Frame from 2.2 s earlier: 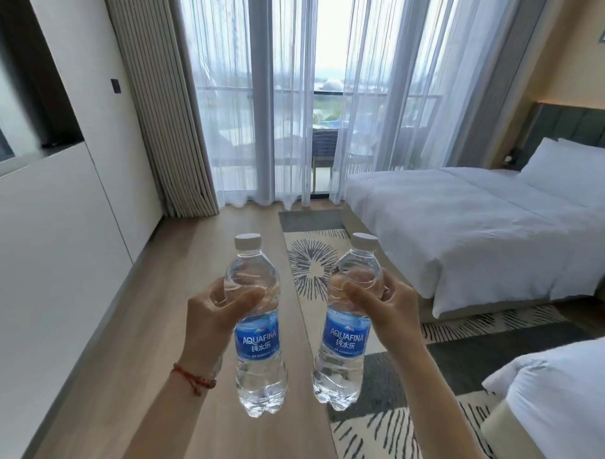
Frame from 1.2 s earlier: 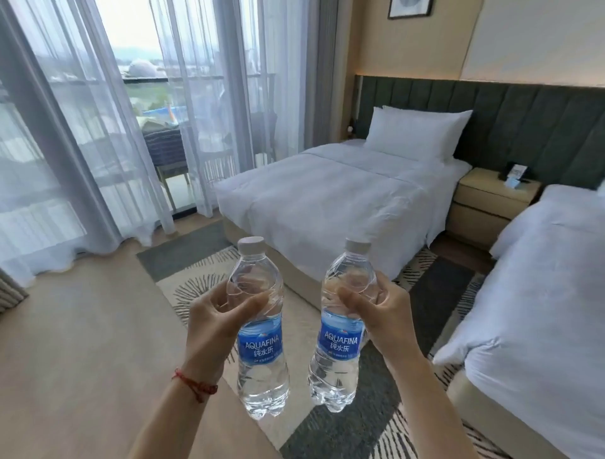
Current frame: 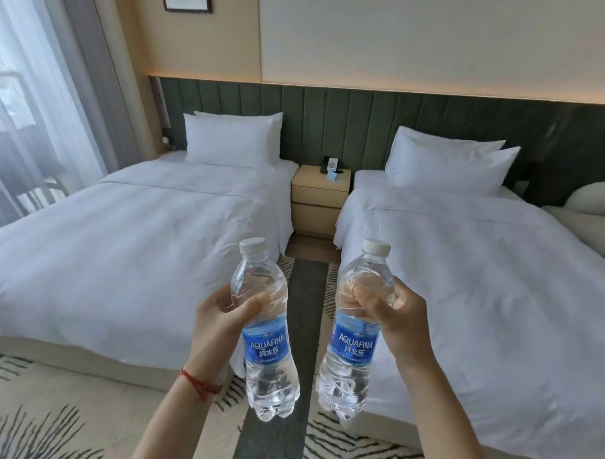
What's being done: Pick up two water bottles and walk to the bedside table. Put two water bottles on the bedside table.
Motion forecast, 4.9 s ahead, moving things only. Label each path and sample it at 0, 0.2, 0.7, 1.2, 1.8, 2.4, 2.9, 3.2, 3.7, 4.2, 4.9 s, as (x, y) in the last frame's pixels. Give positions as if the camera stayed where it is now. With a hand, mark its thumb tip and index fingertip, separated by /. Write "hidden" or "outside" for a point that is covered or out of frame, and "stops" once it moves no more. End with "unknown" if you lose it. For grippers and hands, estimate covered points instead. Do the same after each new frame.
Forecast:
clear water bottle with blue label: (265, 331) (283, 268) (286, 177) (299, 150) (306, 128) (304, 117) (309, 116) (306, 122) (304, 136) (305, 146) (305, 153)
clear water bottle with blue label: (355, 331) (355, 274) (325, 185) (330, 154) (329, 130) (321, 116) (323, 116) (321, 122) (316, 137) (314, 145) (314, 152)
left hand: (268, 300)/(269, 284) (287, 243)/(287, 235) (291, 164)/(292, 166) (302, 141)/(302, 143) (307, 121)/(307, 122) (306, 112)/(305, 113) (310, 113)/(309, 114) (309, 120)/(307, 120) (307, 136)/(305, 132) (307, 148)/(305, 143) (307, 155)/(305, 150)
right hand: (348, 287)/(360, 284) (355, 243)/(362, 240) (327, 168)/(332, 170) (331, 144)/(334, 145) (328, 124)/(330, 124) (321, 112)/(323, 112) (323, 113)/(324, 112) (320, 118)/(322, 119) (314, 135)/(318, 135) (312, 145)/(316, 144) (311, 153)/(316, 151)

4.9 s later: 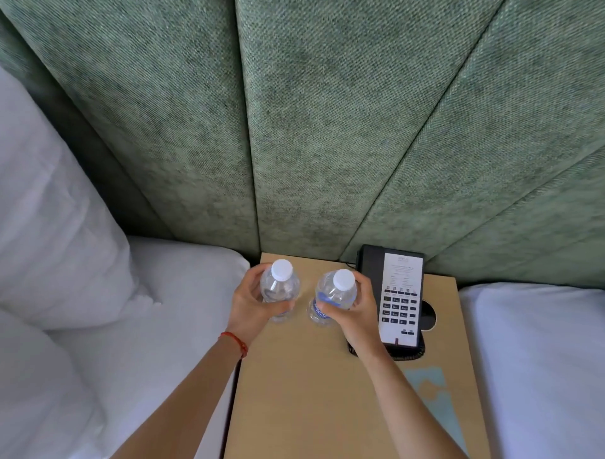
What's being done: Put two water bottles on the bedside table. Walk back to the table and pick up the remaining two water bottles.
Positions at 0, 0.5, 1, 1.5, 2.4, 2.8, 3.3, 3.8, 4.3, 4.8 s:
clear water bottle with blue label: (280, 290) (282, 295) (282, 305) (282, 305) (282, 305) hidden hidden hidden hidden hidden
clear water bottle with blue label: (332, 296) (333, 302) (334, 308) (334, 308) hidden hidden hidden hidden hidden hidden
left hand: (292, 308)/(278, 270) (299, 316)/(282, 275) (277, 323)/(259, 298) (221, 435)/(188, 379) unknown
right hand: (317, 306)/(339, 275) (318, 315)/(339, 282) (346, 318)/(366, 290) (349, 375)/(348, 325) unknown

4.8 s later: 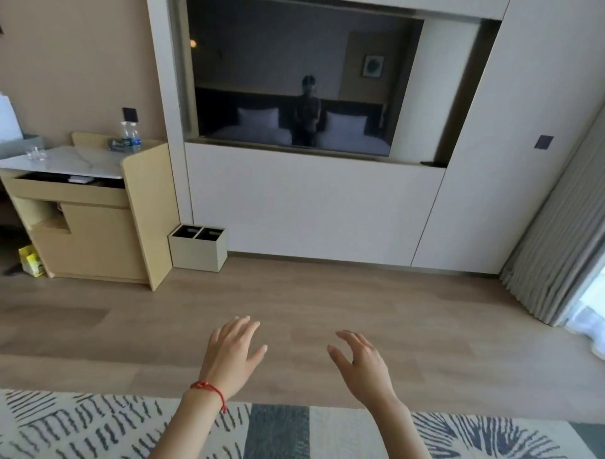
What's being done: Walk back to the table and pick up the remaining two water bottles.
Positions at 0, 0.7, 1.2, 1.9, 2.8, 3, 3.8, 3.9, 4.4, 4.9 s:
left hand: (265, 340)/(258, 316) (265, 232)/(258, 223) (227, 214)/(221, 208) (142, 223)/(128, 220) (32, 227)/(15, 227) outside outside outside outside outside
right hand: (329, 342)/(334, 328) (299, 227)/(302, 223) (255, 207)/(256, 205) (169, 212)/(167, 210) (51, 209)/(47, 210) (21, 213)/(18, 214) outside outside outside outside

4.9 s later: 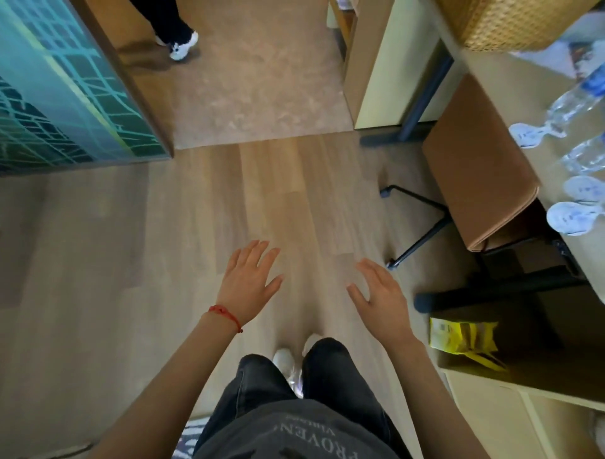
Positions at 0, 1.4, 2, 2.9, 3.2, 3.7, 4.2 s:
clear water bottle with blue label: (580, 97) (580, 97) (580, 97) (580, 97) (587, 94) (582, 102) (593, 82)
clear water bottle with blue label: (588, 155) (588, 155) (588, 155) (588, 155) outside outside outside
left hand: (279, 274)/(273, 249) (439, 103)/(453, 90) (506, 85)/(510, 86) outside outside outside outside
right hand: (349, 284)/(357, 264) (474, 135)/(490, 137) (525, 140)/(548, 143) outside outside outside outside

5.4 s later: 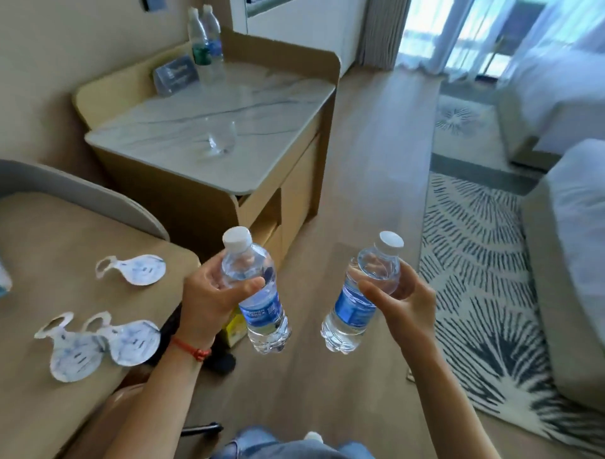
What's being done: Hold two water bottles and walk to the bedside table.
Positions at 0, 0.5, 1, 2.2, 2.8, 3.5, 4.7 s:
clear water bottle with blue label: (256, 293) (340, 215) (363, 135) (428, 57) (451, 42) (484, 32) (564, 36)
clear water bottle with blue label: (361, 295) (419, 241) (420, 156) (460, 68) (482, 51) (507, 39) (573, 48)
left hand: (261, 279)/(254, 255) (354, 201)/(347, 184) (376, 123)/(372, 113) (439, 49)/(435, 44) (459, 35)/(457, 30) (492, 25)/(492, 22) (571, 28)/(579, 26)
right hand: (353, 288)/(372, 255) (423, 224)/(433, 212) (420, 139)/(430, 134) (461, 54)/(466, 55) (483, 38)/(488, 40) (510, 29)/(515, 29) (580, 35)/(586, 41)

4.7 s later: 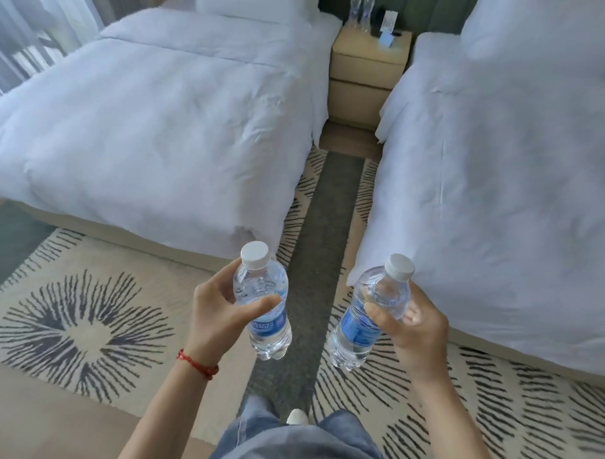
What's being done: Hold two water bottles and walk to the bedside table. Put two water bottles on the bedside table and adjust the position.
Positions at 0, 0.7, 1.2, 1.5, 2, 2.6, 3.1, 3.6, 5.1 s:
clear water bottle with blue label: (264, 303) (308, 112) (337, 51) (356, 18) outside outside outside outside (352, 11)
clear water bottle with blue label: (369, 314) (365, 134) (386, 61) (399, 29) (386, 2) outside outside outside (368, 14)
left hand: (281, 300)/(270, 262) (317, 109)/(313, 97) (345, 49)/(342, 40) (362, 17)/(359, 9) outside outside outside outside (357, 12)/(350, 10)
right hand: (368, 307)/(375, 281) (365, 127)/(376, 120) (386, 55)/(394, 51) (399, 21)/(405, 21) (383, 0)/outside outside outside outside (362, 15)/(370, 14)

